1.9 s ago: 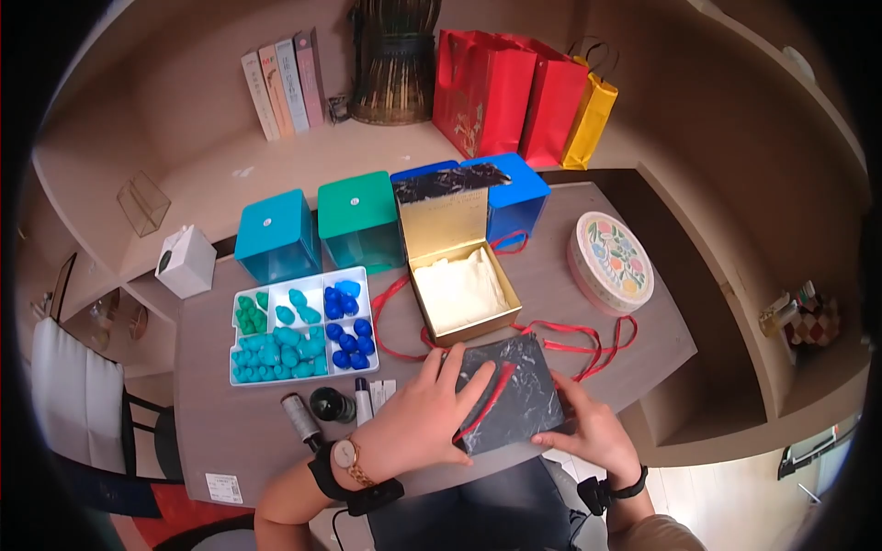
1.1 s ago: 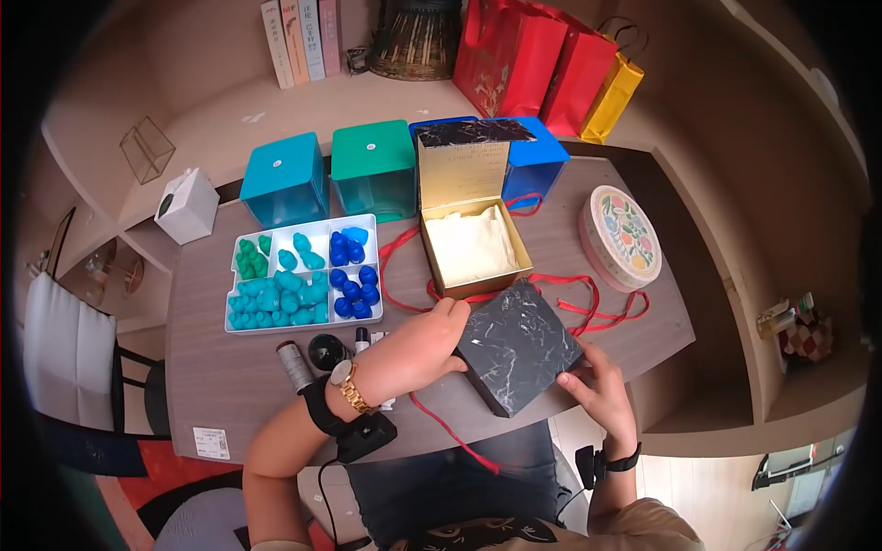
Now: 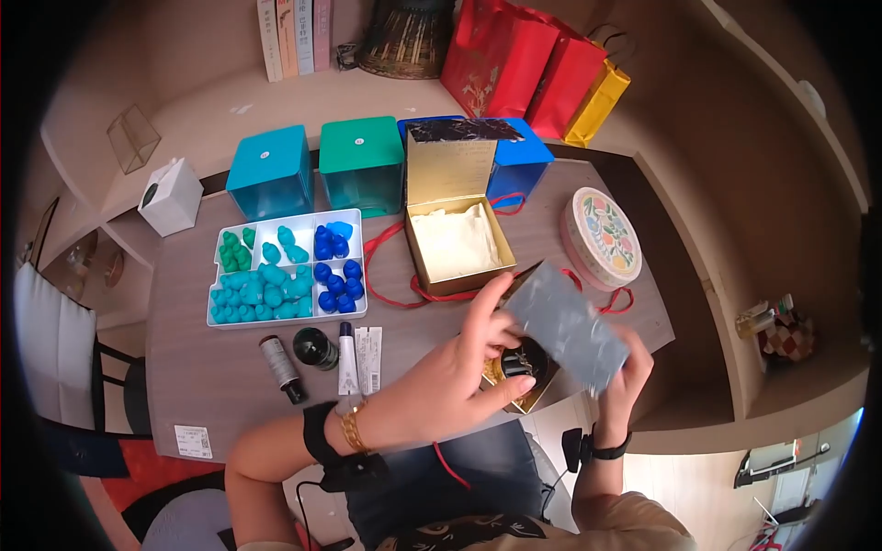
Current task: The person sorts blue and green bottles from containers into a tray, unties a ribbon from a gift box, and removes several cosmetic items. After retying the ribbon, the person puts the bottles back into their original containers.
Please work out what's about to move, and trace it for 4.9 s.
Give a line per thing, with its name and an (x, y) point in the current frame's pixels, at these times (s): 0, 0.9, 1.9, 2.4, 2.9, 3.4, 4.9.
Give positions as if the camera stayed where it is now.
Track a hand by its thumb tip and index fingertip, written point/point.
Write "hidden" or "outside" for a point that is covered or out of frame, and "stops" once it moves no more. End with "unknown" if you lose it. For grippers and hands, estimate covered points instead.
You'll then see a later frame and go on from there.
black marble gift box with shredded paper: (540, 347) (538, 326) (540, 315) (552, 307) stops
red ribbon: (448, 466) (437, 324) stops
white tube with navy cap: hidden (520, 310) (520, 310) (533, 303) (545, 296) (569, 290) (601, 267)
white printed tube: hidden (538, 310) hidden hidden (556, 303) (562, 309) (588, 296)
left hand: (527, 381)/(514, 288) (435, 378)/(436, 358) (479, 397)/(501, 364) (486, 404)/(514, 345) (488, 402)/(498, 354) (474, 404)/(483, 369) (470, 409)/(480, 363)
right hand: (593, 347)/(606, 321) (620, 279)/(624, 281) (525, 361)/(523, 302) (536, 345)/(541, 291) (551, 311)/(554, 286) (585, 301)/(578, 281) (592, 284)/(587, 274)

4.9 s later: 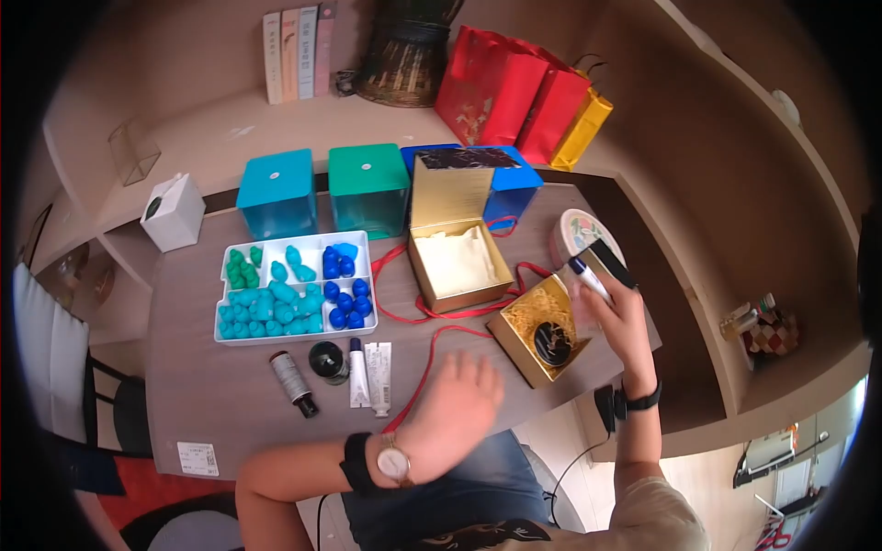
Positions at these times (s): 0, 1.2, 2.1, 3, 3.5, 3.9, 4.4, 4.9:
white tube with navy cap: (590, 280) (463, 362) stops
white printed tube: (580, 306) (425, 367) stops
round black and gold compact: (553, 343) (554, 339) (563, 340) (615, 314) (591, 320) (516, 374) (439, 354) (436, 355)
left hand: (477, 415)/(486, 372) (472, 454)/(481, 423) (445, 359)/(449, 353) (525, 307)/(533, 301) (577, 353)/(602, 283) (455, 413)/(454, 361) (418, 439)/(419, 406) (341, 427)/(305, 394)
right hand: (584, 294)/(579, 286) (559, 341)/(560, 328) (560, 345)/(566, 324) (627, 312)/(614, 290) (591, 330)/(593, 290) (511, 402)/(520, 345) (457, 392)/(450, 349) (486, 401)/(481, 375)

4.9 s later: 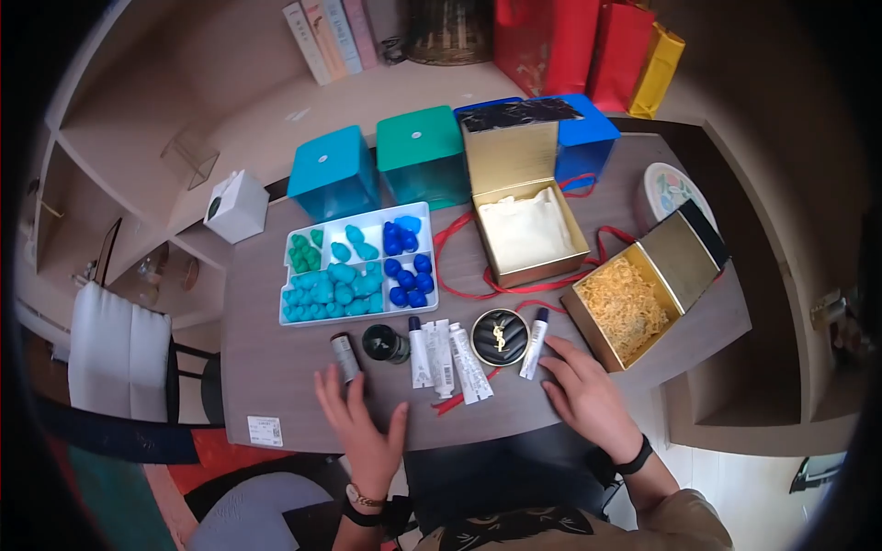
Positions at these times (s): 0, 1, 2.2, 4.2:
black marble gift box with shredded paper: (631, 298) (636, 285) (631, 273) (631, 273)
oval floral lid: (677, 196) (677, 196) (690, 221) (716, 278)
pink oval box base: (645, 209) hidden (685, 261) (706, 319)
right hand: (549, 389)/(546, 360) (618, 350)/(618, 334) (702, 220)/(698, 222) (735, 295)/(726, 287)

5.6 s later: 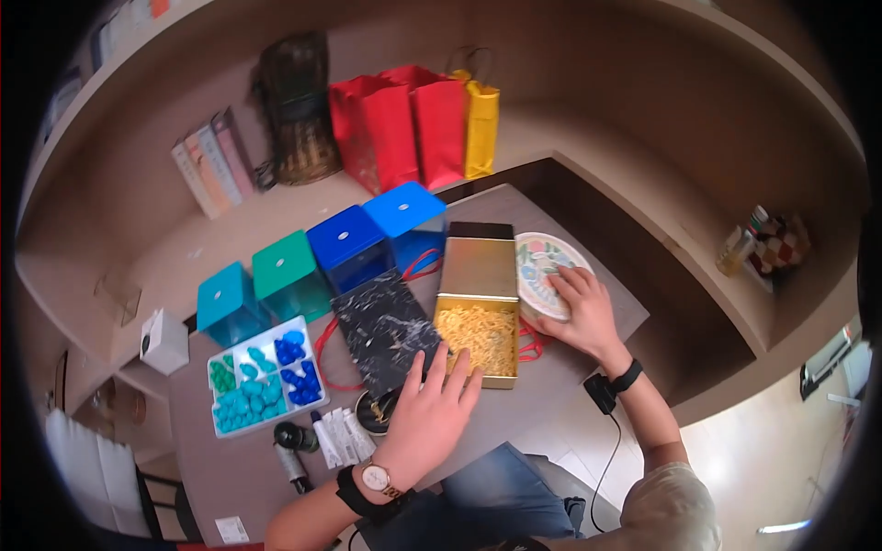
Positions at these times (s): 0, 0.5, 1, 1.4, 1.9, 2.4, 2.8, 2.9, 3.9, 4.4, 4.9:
black marble gift box with shredded paper: (477, 324) (487, 321) (491, 329) (505, 342) (489, 345) (486, 343) (469, 313) (467, 311) (471, 325) stops
black marble gift box with cream lining: (386, 331) (386, 331) (386, 331) (386, 331) (386, 331) (386, 331) (386, 331) (386, 331) (372, 312) (388, 309) (384, 318)
oval floral lid: (551, 274) (573, 264) (562, 268) (554, 266) (549, 269) (529, 276) (529, 276) (529, 276) (544, 267) (549, 283) (550, 285)
pink oval box base: (539, 318) (553, 308) (556, 312) (560, 311) (538, 304) (524, 304) (524, 304) (524, 304) (534, 302) (540, 332) (549, 338)
left hand: (464, 417)/(472, 374) (488, 386)/(476, 380) (496, 389)/(484, 385) (521, 402)/(509, 403) (522, 403)/(510, 407) (515, 407)/(513, 407) (488, 365)/(486, 365) (480, 367)/(479, 352) (309, 209)/(305, 175) (362, 242)/(364, 222) (504, 277)/(492, 261)
right hand: (545, 320)/(555, 279) (544, 322)/(563, 281) (559, 319)/(579, 288) (581, 272)/(588, 268) (563, 263)/(574, 241) (477, 264)/(477, 232) (469, 223)/(463, 226) (457, 215)/(456, 215) (561, 271)/(566, 245) (563, 289)/(571, 275) (575, 280)/(576, 284)

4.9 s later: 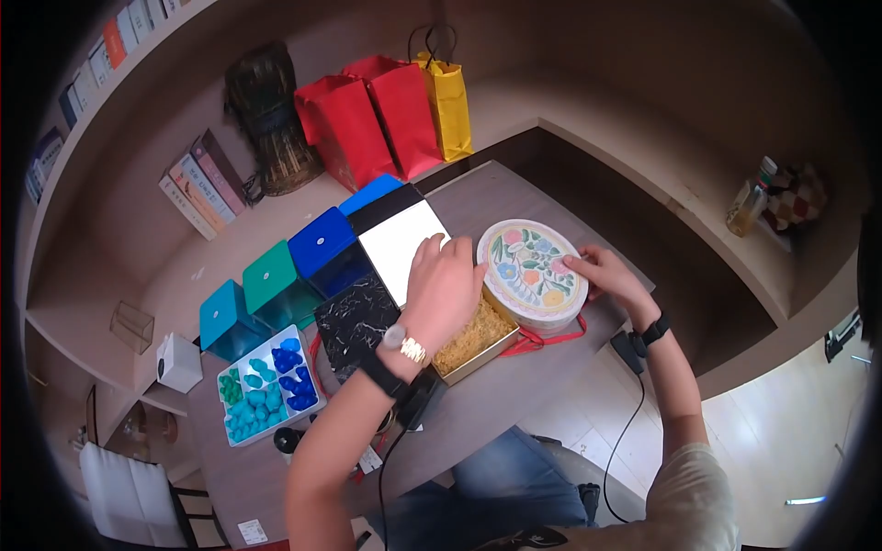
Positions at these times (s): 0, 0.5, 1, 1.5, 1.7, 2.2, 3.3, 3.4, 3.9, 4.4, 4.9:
black marble gift box with cream lining: (353, 325) (353, 325) (353, 325) (353, 325) (353, 325) (370, 333) (353, 322) stops
oval floral lid: (532, 269) (538, 263) (536, 252) (615, 213) (630, 221) (616, 271) stops
pink oval box base: (543, 322) (538, 319) (536, 315) (527, 275) stops
left hand: (480, 266)/(466, 250) (489, 240)/(475, 227) (481, 228)/(473, 217) (483, 290)/(472, 247) (420, 381)/(398, 325) (379, 394)/(365, 348) (262, 232)/(261, 218) (262, 230)/(262, 218) (327, 404)/(313, 397) (201, 399)/(206, 397) (218, 389)/(218, 372)
right hand: (565, 258)/(570, 261) (571, 272)/(576, 269) (579, 259)/(577, 252) (656, 237)/(654, 219) (645, 272)/(656, 250) (596, 317)/(598, 291) (491, 362)/(483, 348) (485, 370)/(475, 355) (479, 358)/(459, 336) (483, 356)/(460, 327) (319, 435)/(301, 426)

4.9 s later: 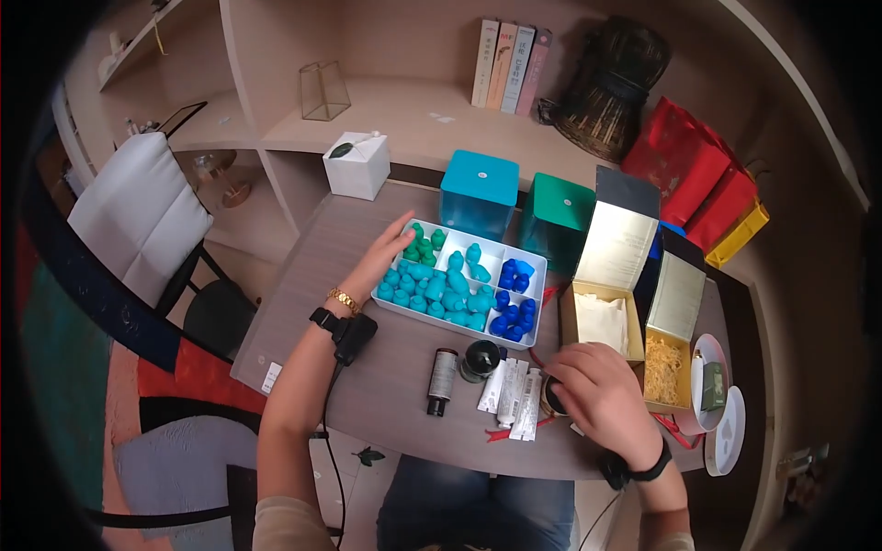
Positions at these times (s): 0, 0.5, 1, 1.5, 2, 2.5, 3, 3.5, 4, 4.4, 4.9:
dark green bottle with round black cap: (480, 361) (480, 361) (480, 367) (589, 315) (652, 293) (633, 314) (626, 312) (627, 294) (655, 315) (681, 352) (675, 344)
white compartment tray of blue and green bottles: (460, 282) (468, 296) (472, 300) (477, 283) stops
left hand: (411, 233)/(413, 215) (418, 248)/(418, 234) (419, 250)/(418, 236) (423, 244)/(424, 231) (643, 338)/(643, 278) (619, 342)/(628, 289) (602, 326)/(624, 283) (598, 315)/(618, 274) (599, 322)/(615, 269) (599, 298)/(604, 276) (603, 312)/(608, 290)
right hand: (562, 389)/(559, 370) (515, 377)/(498, 339) (502, 391)/(485, 366) (601, 343)/(616, 312) (682, 285)/(692, 268) (674, 264)/(658, 276) (662, 258)/(650, 275) (638, 291)/(652, 271) (650, 345)/(671, 291) (671, 368)/(678, 338) (648, 387)/(659, 355)

